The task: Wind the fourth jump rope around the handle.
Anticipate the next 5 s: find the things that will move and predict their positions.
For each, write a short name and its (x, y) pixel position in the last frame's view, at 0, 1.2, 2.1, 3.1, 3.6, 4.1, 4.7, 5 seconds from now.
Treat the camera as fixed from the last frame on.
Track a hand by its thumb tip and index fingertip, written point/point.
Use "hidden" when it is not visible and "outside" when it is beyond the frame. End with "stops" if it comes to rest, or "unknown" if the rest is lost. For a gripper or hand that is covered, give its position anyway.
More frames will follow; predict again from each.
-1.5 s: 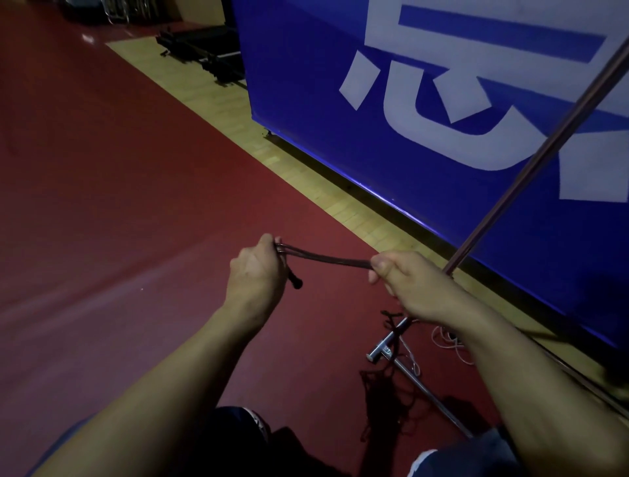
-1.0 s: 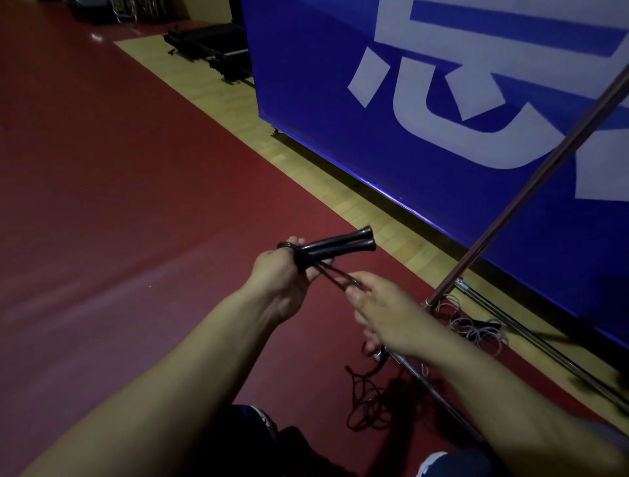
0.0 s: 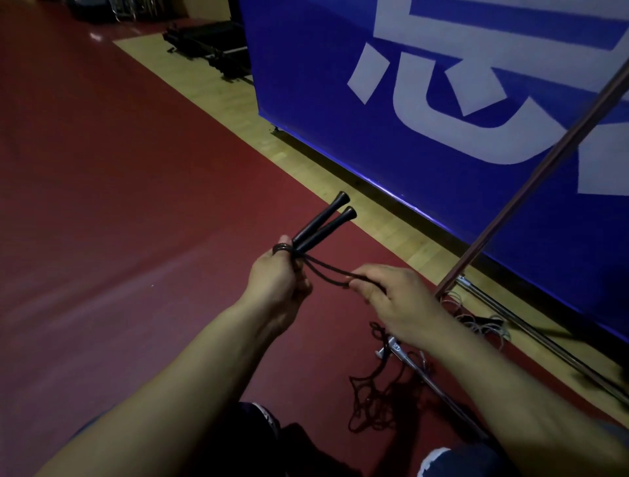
black jump rope: (311, 236) (364, 323) (311, 233) (342, 282) (332, 252) (338, 269) (354, 310) (353, 313)
left hand: (285, 238)/(299, 246) (345, 299)/(353, 319) (280, 231)/(301, 231) (321, 271)/(339, 280) (297, 240)/(311, 253) (312, 247)/(342, 257) (340, 270)/(354, 297) (337, 275)/(347, 304)
right hand: (350, 280)/(346, 289) (374, 298)/(370, 299) (323, 310)/(316, 304) (355, 302)/(358, 295) (337, 293)/(332, 295) (337, 308)/(341, 329) (363, 280)/(369, 279) (375, 291)/(371, 296)

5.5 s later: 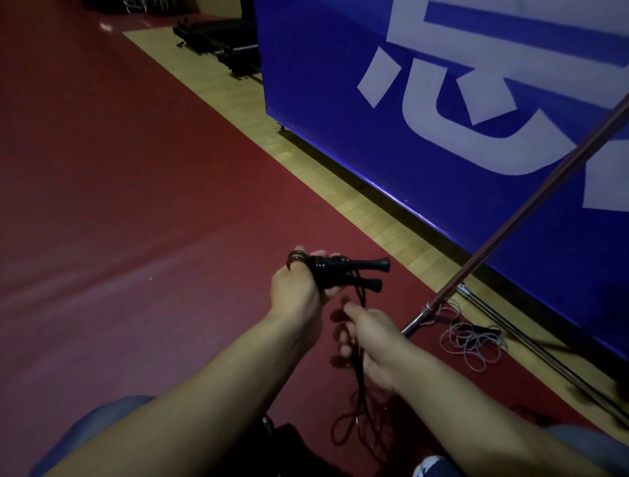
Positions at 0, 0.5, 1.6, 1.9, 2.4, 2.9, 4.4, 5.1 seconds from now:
black jump rope: (337, 271) (340, 273) (324, 274) (302, 252) (308, 253) (326, 262) (356, 317) (324, 269)
left hand: (303, 253)/(319, 253) (319, 255)/(328, 251) (293, 267)/(307, 260) (278, 255)/(285, 245) (286, 255)/(296, 244) (296, 250)/(311, 252) (349, 275)/(364, 302) (296, 252)/(305, 250)
right hand: (341, 300)/(331, 319) (346, 309)/(333, 315) (340, 297)/(343, 309) (340, 278)/(319, 298) (338, 278)/(322, 272) (334, 272)/(328, 283) (386, 258)/(383, 259) (319, 328)/(324, 315)

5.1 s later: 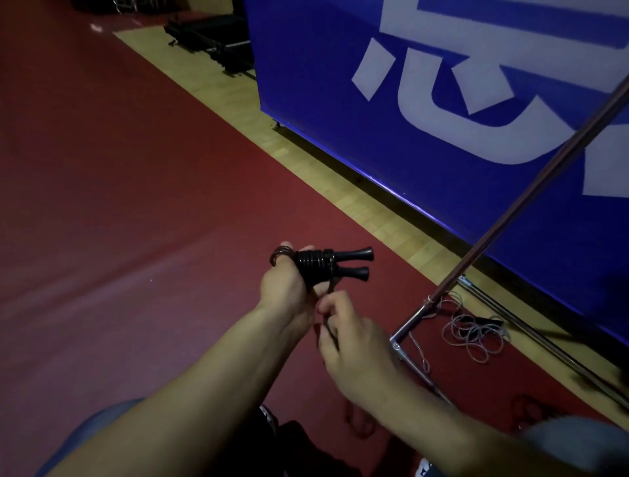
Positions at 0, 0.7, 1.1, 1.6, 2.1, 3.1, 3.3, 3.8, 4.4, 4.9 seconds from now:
black jump rope: (321, 266) (297, 246) (310, 248) (325, 262) (323, 254) (322, 266) (319, 262) (312, 255) (318, 265) (297, 247)
left hand: (293, 250)/(302, 248) (274, 238)/(285, 236) (289, 235)/(304, 234) (292, 237)/(320, 246) (292, 235)/(306, 236) (289, 245)/(311, 252) (288, 248)/(304, 250) (281, 245)/(299, 244) (289, 253)/(291, 243) (265, 231)/(276, 230)
right hand: (318, 325)/(323, 313) (319, 300)/(335, 317) (344, 283)/(328, 315) (305, 306)/(311, 315) (321, 296)/(325, 319) (348, 283)/(348, 296) (343, 285)/(327, 311) (337, 276)/(325, 262) (330, 278)/(330, 278) (322, 286)/(322, 345)

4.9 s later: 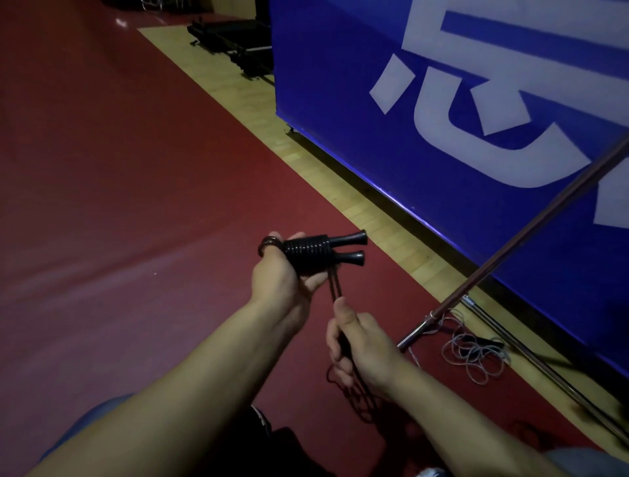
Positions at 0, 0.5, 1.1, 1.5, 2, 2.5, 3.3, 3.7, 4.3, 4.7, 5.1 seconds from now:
black jump rope: (313, 253) (357, 292) (331, 283) (320, 274) (321, 269) (325, 267) (329, 262) (345, 297) (315, 274) (292, 248) (305, 250)
left hand: (282, 234)/(294, 234) (333, 251)/(346, 254) (300, 260)/(316, 264) (291, 260)/(302, 261) (293, 253)/(309, 256) (300, 253)/(307, 251) (298, 238)/(312, 237) (343, 250)/(349, 274) (286, 250)/(296, 243) (265, 236)/(279, 237) (275, 237)/(290, 239)
right hand: (336, 293)/(331, 352) (357, 296)/(362, 286) (354, 307)/(349, 285) (340, 299)/(323, 306) (340, 291)/(344, 317) (349, 271)/(337, 275) (329, 312)/(327, 336) (365, 278)/(381, 287) (339, 313)/(339, 304) (348, 288)/(340, 276) (351, 286)/(342, 276)

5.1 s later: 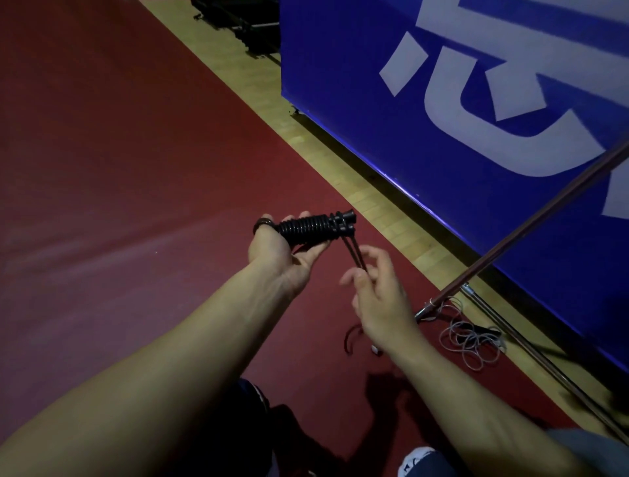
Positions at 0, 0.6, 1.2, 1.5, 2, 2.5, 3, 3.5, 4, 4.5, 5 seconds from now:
black jump rope: (310, 229) (320, 251) (340, 249) (322, 246) (348, 263) (338, 265) (318, 249) (323, 252) (305, 226) (367, 284) (313, 337)
left hand: (279, 215)/(295, 218) (292, 240)/(306, 239) (311, 228)/(326, 230) (293, 227)/(310, 227) (331, 226)/(344, 235) (309, 227)/(322, 229) (284, 233)/(302, 237) (287, 234)/(304, 234) (270, 211)/(285, 210) (353, 239)/(364, 256) (336, 289)/(331, 317)
right hand: (355, 267)/(347, 256) (350, 265)/(343, 267) (358, 260)/(344, 276) (336, 289)/(333, 303) (383, 261)/(378, 266) (365, 282)/(369, 272) (354, 268)/(335, 291) (351, 280)/(346, 302) (359, 256)/(347, 260) (369, 266)/(360, 260) (368, 278)/(378, 279)

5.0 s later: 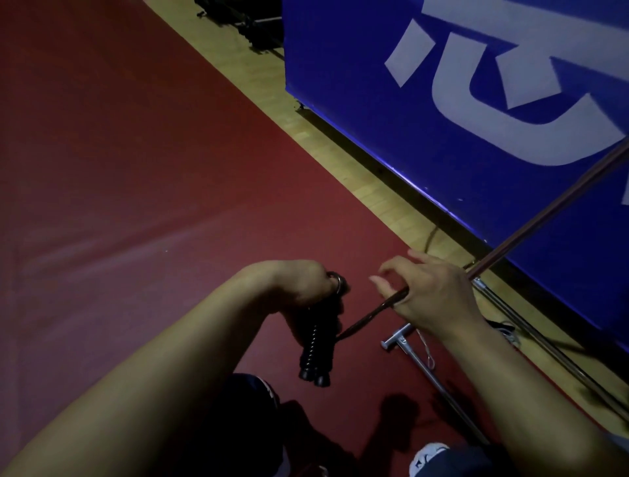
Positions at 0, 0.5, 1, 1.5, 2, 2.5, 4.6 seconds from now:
black jump rope: (320, 334) (329, 239) (309, 223) (309, 217) (330, 229) (324, 225) (409, 308)
left hand: (344, 285)/(338, 314) (298, 205)/(315, 217) (272, 200)/(294, 209) (273, 205)/(287, 205) (296, 214)/(307, 214) (294, 211)/(307, 210) (406, 254)/(410, 273)
right hand: (375, 274)/(385, 275) (345, 306)/(351, 303) (376, 255)/(359, 261) (368, 273)/(342, 278) (366, 283)/(354, 286) (340, 292)/(335, 308) (394, 251)/(382, 241)

